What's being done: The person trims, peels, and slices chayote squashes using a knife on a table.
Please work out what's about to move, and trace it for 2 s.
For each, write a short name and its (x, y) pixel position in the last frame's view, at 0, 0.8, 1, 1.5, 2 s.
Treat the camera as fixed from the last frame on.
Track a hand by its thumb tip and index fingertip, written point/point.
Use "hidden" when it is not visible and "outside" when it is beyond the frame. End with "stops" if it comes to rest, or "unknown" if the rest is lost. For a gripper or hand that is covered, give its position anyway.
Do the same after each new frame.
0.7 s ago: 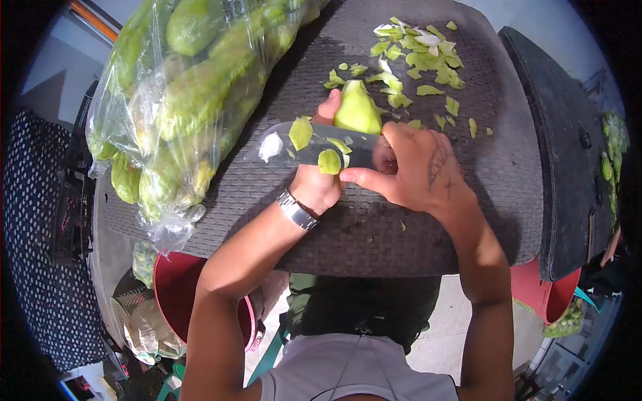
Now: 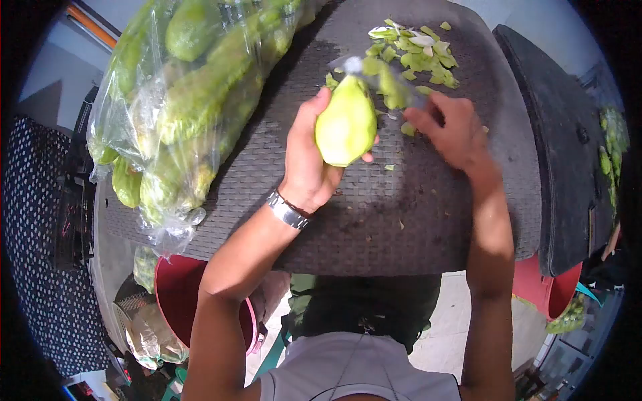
wide-bladed kitchen knife: (387, 82) (327, 152) (326, 155) (373, 87) (326, 141)
right hand: (403, 118)/(433, 124) (348, 182)/(391, 157) (347, 182)/(391, 155) (397, 123)/(429, 130) (351, 176)/(392, 160)

